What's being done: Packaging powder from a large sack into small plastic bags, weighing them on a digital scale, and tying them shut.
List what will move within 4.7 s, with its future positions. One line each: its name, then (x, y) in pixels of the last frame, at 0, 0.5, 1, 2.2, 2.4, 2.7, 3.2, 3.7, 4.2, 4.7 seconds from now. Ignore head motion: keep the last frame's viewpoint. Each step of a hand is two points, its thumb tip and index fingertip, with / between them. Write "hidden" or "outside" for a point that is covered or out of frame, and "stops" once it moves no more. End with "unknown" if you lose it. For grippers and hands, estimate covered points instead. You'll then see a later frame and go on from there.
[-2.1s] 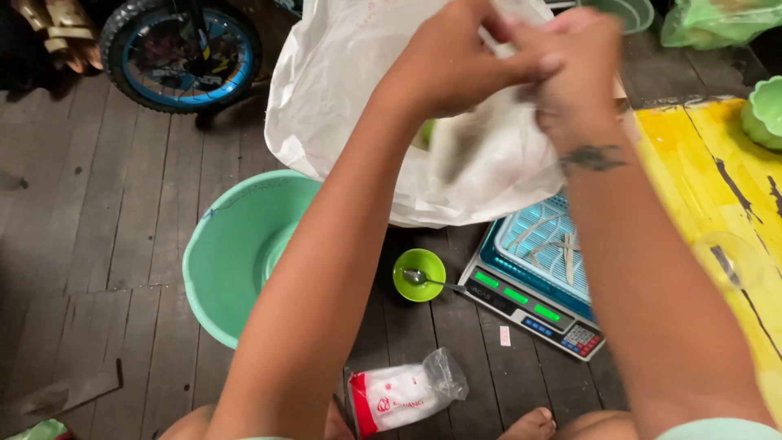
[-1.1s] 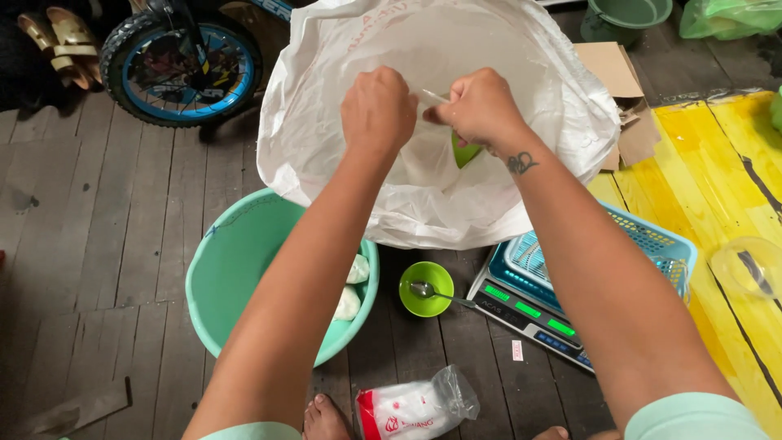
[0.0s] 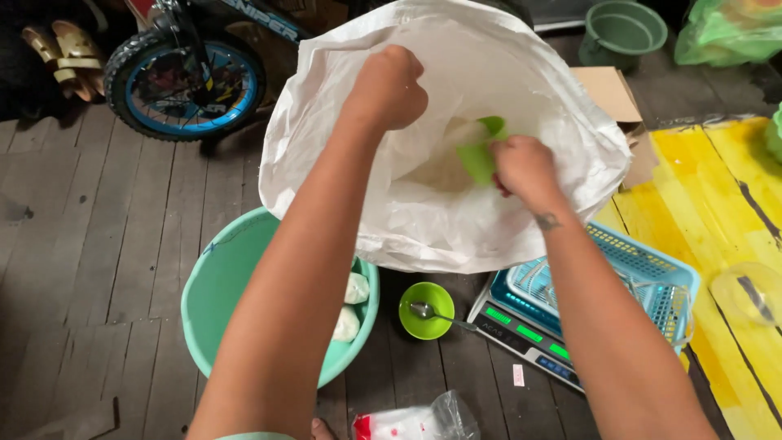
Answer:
small clear plastic bag of powder: (413, 147) (435, 164) (435, 162) (429, 162) stops
green plastic mug: (481, 150) (514, 97) (504, 88) (487, 79) (488, 86) (485, 67) (499, 108) (467, 171) stops
left hand: (393, 93)/(400, 77) (423, 121)/(426, 106) (419, 121)/(447, 96) (412, 123)/(436, 92) (412, 123)/(434, 91) (415, 125)/(436, 91) (401, 124)/(427, 92) (400, 113)/(427, 92) (396, 94)/(418, 95) (430, 81)/(462, 80)
right hand: (495, 143)/(494, 167) (537, 89)/(569, 124) (522, 92)/(550, 118) (506, 88)/(534, 119) (504, 96)/(526, 121) (484, 105)/(501, 106) (511, 103)/(522, 134) (474, 113)/(471, 125) (488, 121)/(485, 126) (455, 164)/(465, 97)

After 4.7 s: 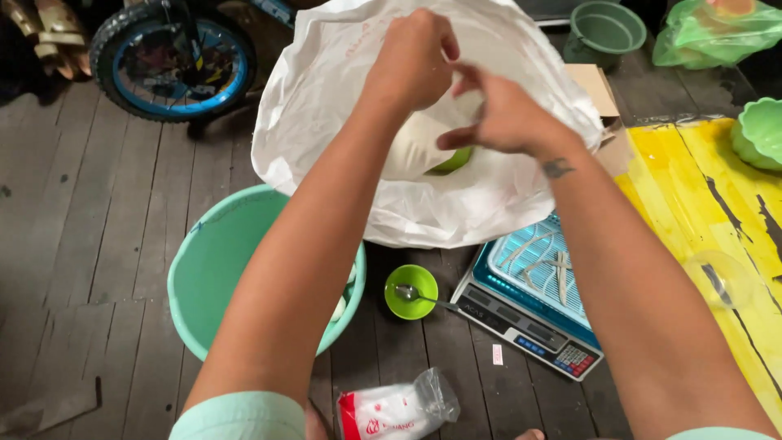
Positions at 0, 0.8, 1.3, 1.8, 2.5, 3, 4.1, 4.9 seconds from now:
small clear plastic bag of powder: (415, 144) (442, 121) (456, 124) (536, 196) (618, 268) (625, 286) (632, 295) (632, 295)
left hand: (420, 62)/(450, 63) (398, 135)/(388, 131) (411, 122)/(397, 115) (366, 146)/(365, 123) (319, 206)/(317, 197) (320, 215)/(318, 206) stops
right hand: (441, 143)/(453, 80) (449, 79)/(467, 92) (481, 72)/(480, 83) unknown

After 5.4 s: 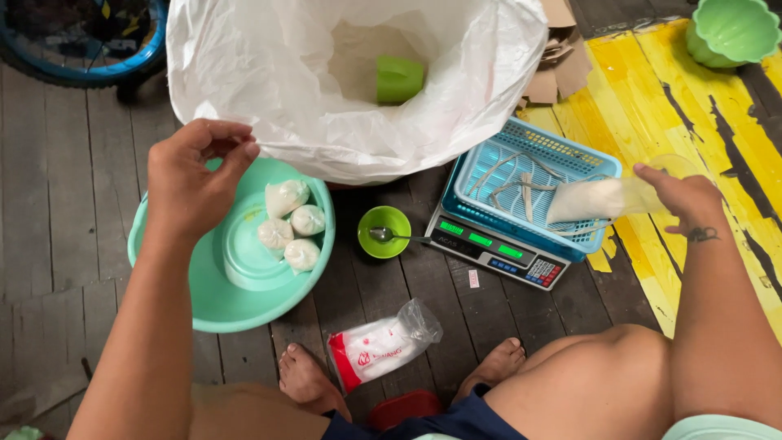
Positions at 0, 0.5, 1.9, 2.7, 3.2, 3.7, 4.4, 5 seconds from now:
small clear plastic bag of powder: (589, 199) (588, 197) (385, 290) (387, 284) stops
left hand: (252, 145)/(249, 136) (257, 148)/(251, 137) (377, 300)/(376, 298) (366, 290)/(376, 282) (371, 287)/(373, 289) (363, 296)/(375, 291) (368, 278)/(369, 280) (379, 265)/(372, 251)
right hand: (640, 162)/(677, 191) (638, 188)/(655, 189) (395, 286)/(391, 290) (404, 284)/(403, 273) (410, 272)/(402, 262) (401, 68)/(394, 65) (398, 290)/(390, 263) (407, 278)/(405, 273)

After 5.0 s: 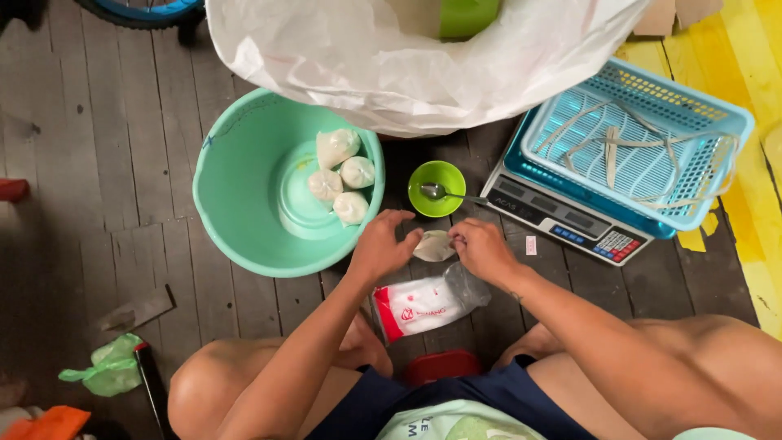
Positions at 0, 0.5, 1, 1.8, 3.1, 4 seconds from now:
left hand: (423, 232)/(417, 216) outside unknown
right hand: (453, 245)/(451, 239) (453, 237)/(447, 237) (455, 237)/(449, 238) (452, 246)/(451, 238) (451, 255)/(445, 251) (451, 258)/(457, 254)

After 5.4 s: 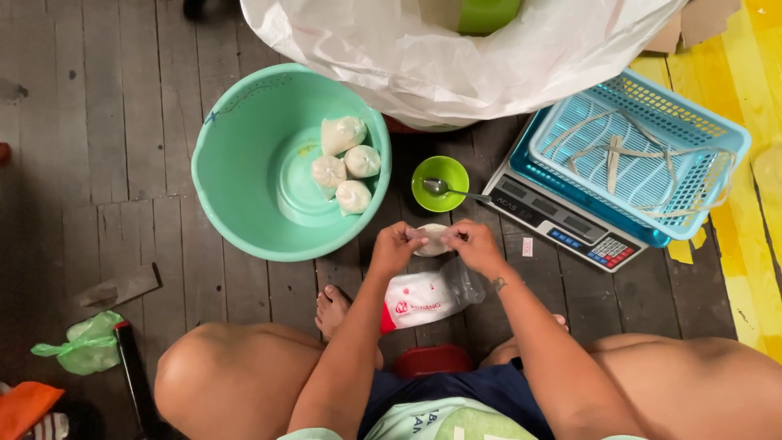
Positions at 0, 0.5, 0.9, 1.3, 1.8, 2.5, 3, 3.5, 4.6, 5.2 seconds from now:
left hand: (427, 242)/(418, 240) (414, 225)/(417, 226) (412, 226)/(418, 229) (411, 226)/(417, 230) (409, 220)/(416, 225) (398, 221)/(407, 225) (406, 219)/(415, 220) (428, 230)/(419, 222) (409, 216)/(414, 221) (414, 216)/(417, 224)
right hand: (447, 238)/(444, 232) (448, 226)/(445, 229) (447, 231)/(445, 235) (448, 228)/(446, 233) (456, 215)/(450, 223) (449, 221)/(446, 225) (450, 225)/(452, 223) (456, 218)/(456, 217) (456, 215)/(455, 218) (450, 227)/(455, 217)

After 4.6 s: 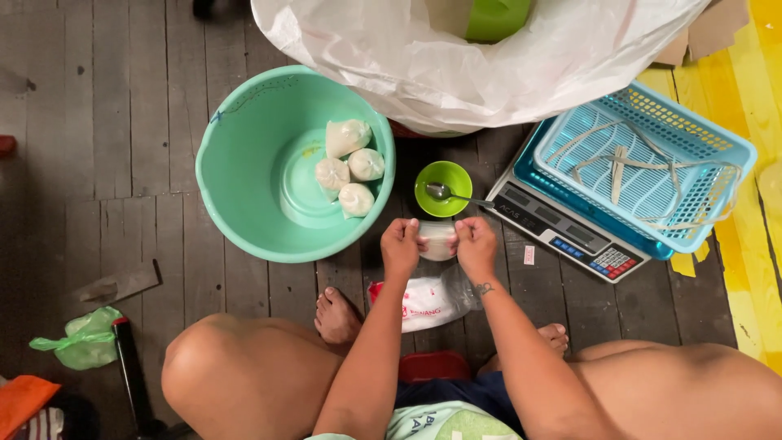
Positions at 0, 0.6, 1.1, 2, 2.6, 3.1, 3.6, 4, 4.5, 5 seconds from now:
left hand: (413, 221)/(418, 226) (419, 222)/(421, 229) (415, 224)/(420, 231) (413, 232)/(409, 228) (417, 246)/(423, 247) (418, 234)/(420, 235) (414, 242)/(424, 239) (416, 241)/(420, 238) (421, 239)/(418, 243) (420, 238)/(422, 234)
right hand: (461, 222)/(459, 225) (454, 234)/(460, 224) (452, 231)/(451, 228) (462, 235)/(465, 229) (463, 249)/(460, 242) (459, 237)/(456, 236) (459, 245)/(453, 238) (457, 250)/(452, 241) (455, 240)/(453, 240) (451, 248)/(449, 239)

